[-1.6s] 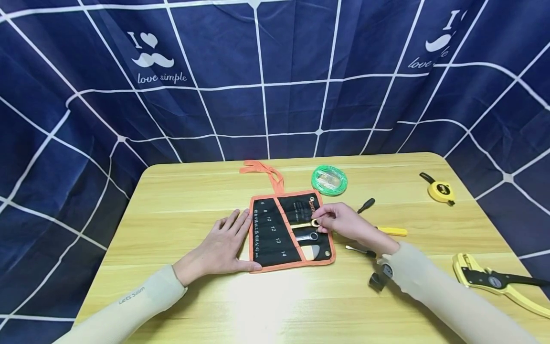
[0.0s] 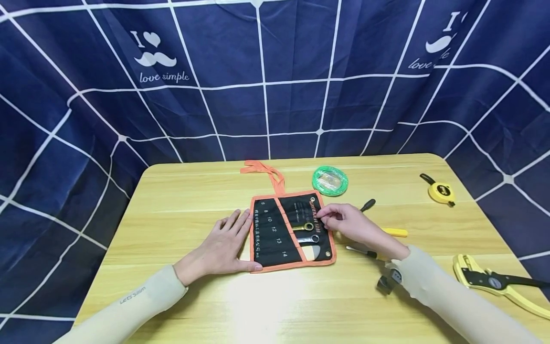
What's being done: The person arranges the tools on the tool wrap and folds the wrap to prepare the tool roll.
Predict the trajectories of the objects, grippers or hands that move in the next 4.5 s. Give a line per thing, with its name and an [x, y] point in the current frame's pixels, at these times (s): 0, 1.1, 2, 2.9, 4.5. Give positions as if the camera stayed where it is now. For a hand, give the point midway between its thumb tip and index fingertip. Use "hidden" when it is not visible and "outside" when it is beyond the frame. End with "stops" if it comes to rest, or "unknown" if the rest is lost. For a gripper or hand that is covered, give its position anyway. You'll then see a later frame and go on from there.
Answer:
yellow-handled screwdriver: [374, 255] [374, 255] [374, 255] [382, 258] [357, 220]
right hand: [330, 220] [365, 221] [396, 238] [402, 265] [381, 225]

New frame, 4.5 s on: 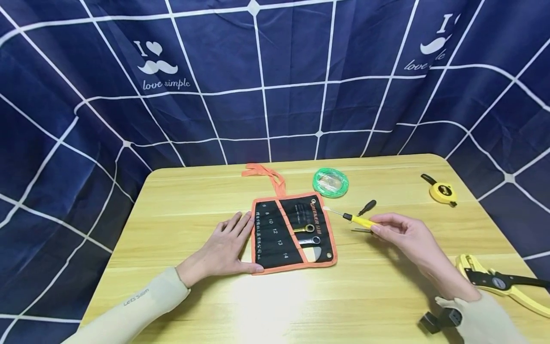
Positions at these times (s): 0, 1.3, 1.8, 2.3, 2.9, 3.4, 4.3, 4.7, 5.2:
yellow-handled screwdriver: [354, 219] [323, 213] [316, 214] [307, 215] [303, 216] [300, 217] [298, 217] stops
right hand: [381, 226] [349, 212] [341, 211] [331, 214] [325, 214] [319, 215] [316, 215] stops

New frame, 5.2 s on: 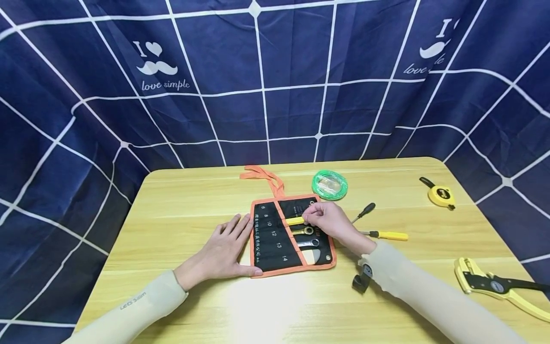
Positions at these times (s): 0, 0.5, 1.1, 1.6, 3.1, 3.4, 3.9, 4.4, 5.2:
right hand: [312, 219] [312, 216] [319, 212] [330, 212] [398, 221] [409, 228] [412, 238] [411, 240] [408, 238]

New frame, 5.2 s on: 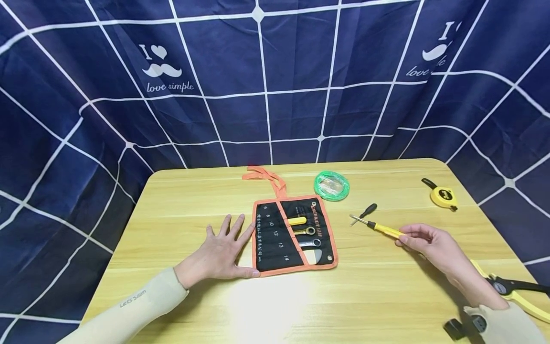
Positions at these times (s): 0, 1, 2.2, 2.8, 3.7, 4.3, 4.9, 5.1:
yellow-handled screwdriver: [378, 227] [361, 217] [327, 208] [316, 207] [303, 210] [299, 210] stops
right hand: [409, 238] [394, 219] [357, 205] [345, 203] [324, 207] [319, 206] [314, 208] [314, 209]

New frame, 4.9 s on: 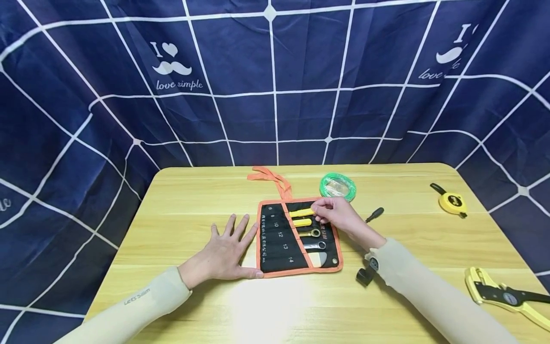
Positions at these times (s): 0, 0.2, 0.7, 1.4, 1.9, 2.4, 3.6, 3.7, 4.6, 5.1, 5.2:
right hand: [320, 210] [319, 211] [318, 212] [315, 212] [315, 212] [312, 212] [314, 209] [315, 208] [363, 196] [381, 201] [382, 202]

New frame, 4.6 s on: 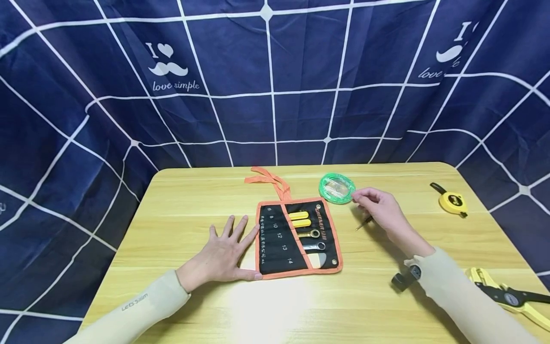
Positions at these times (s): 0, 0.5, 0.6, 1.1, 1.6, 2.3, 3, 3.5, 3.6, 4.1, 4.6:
small black screwdriver: [366, 222] [366, 222] [366, 222] [371, 219] [368, 218] [362, 213] [353, 204] [340, 201] [337, 201] [324, 201] [314, 206]
right hand: [362, 197] [380, 201] [381, 202] [386, 208] [387, 215] [386, 217] [375, 209] [363, 205] [360, 205] [347, 204] [336, 206]

